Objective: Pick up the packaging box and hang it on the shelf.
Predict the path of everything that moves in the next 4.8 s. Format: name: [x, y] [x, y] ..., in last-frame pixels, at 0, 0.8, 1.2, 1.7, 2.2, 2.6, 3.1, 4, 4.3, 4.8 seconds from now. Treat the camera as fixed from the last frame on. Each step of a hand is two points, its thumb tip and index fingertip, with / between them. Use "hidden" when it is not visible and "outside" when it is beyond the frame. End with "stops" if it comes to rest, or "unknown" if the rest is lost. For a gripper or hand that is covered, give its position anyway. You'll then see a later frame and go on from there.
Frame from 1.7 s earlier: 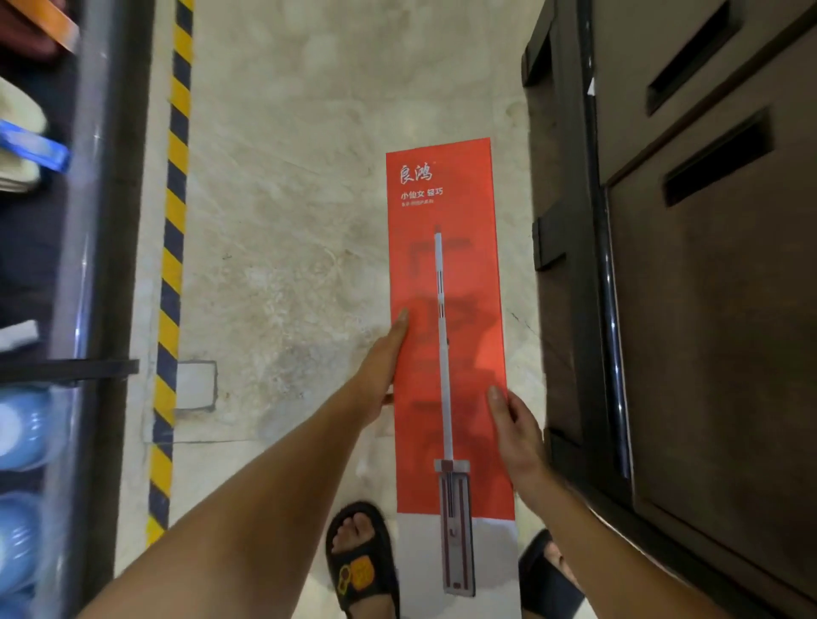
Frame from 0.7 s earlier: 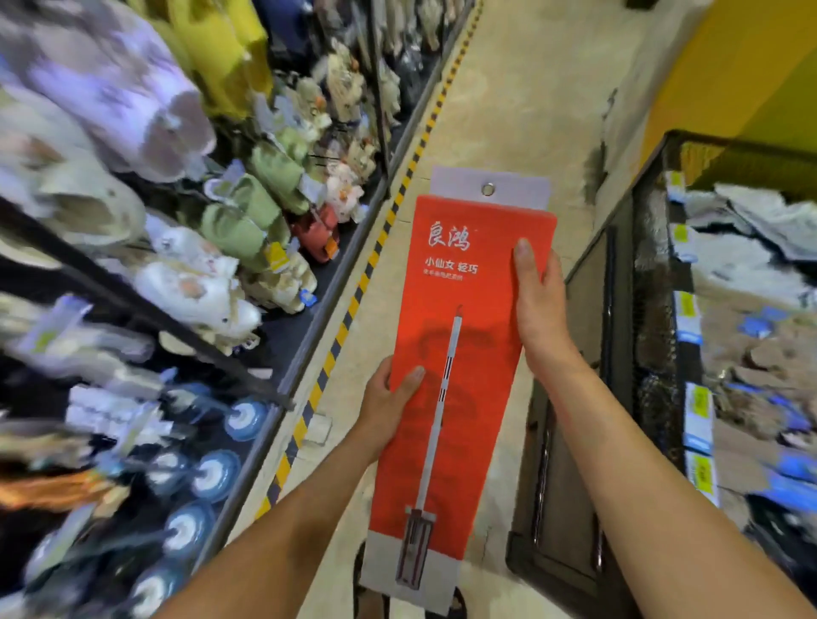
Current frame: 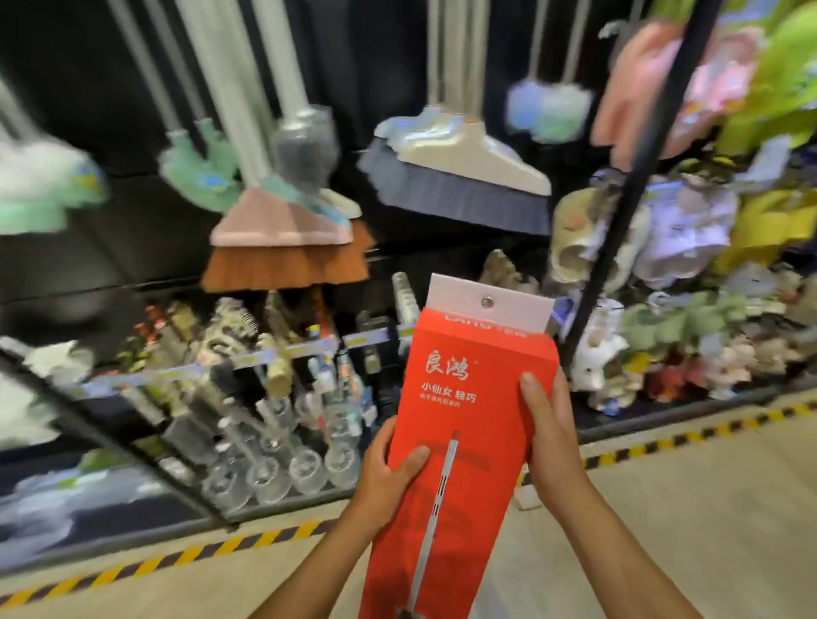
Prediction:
red mop packaging box: [449, 472] outside hidden hidden hidden outside outside outside outside outside
left hand: [433, 448]/[417, 421] outside unknown
right hand: [514, 372]/[529, 344] outside unknown

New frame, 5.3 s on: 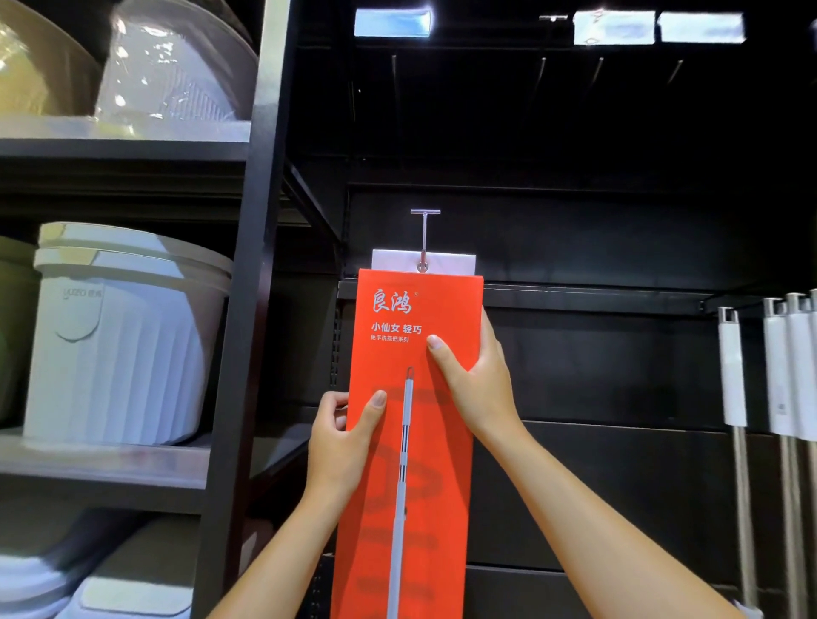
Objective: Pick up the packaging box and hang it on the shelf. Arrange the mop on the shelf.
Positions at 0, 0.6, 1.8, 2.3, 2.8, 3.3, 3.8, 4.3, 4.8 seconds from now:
red mop packaging box: [406, 472] [407, 477] [402, 479] [410, 497] [407, 505] [407, 505] hidden hidden hidden
bunch of white flat mops with steel handles: [781, 510] [781, 510] [781, 510] [781, 510] [781, 510] [781, 510] [781, 510] outside outside
left hand: [385, 391]/[365, 403] [382, 406]/[379, 400] [366, 441]/[399, 456] [384, 462]/[339, 413] [485, 588]/[497, 531] outside outside outside/[770, 443] [791, 472]/[738, 446]
right hand: [431, 334]/[470, 297] [492, 379]/[486, 366] [461, 443]/[436, 440] [473, 475]/[476, 461] [554, 603]/[557, 546] outside outside [798, 517]/[785, 490] [771, 494]/[740, 479]

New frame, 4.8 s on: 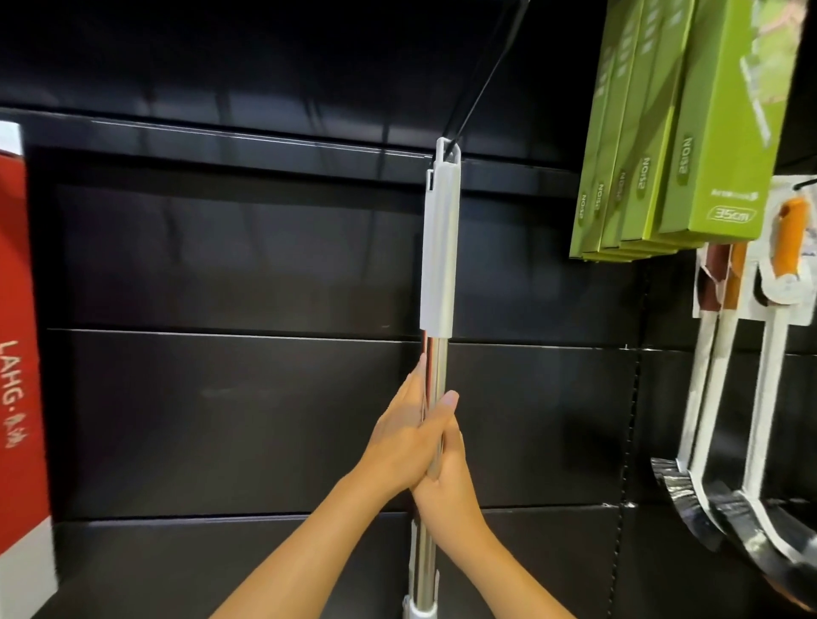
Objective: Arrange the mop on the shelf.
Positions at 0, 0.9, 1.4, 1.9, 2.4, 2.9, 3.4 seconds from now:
bunch of white flat mops with steel handles: [429, 504] [426, 502] [429, 496] [433, 505] [437, 531] [424, 540] [456, 519]
left hand: [455, 390]/[429, 358] [408, 463]/[438, 462] [392, 559]/[420, 563] outside/[387, 614] outside outside outside
right hand: [415, 420]/[420, 399] [444, 476]/[410, 472] [436, 564]/[403, 570] [434, 605]/[413, 618] outside outside outside

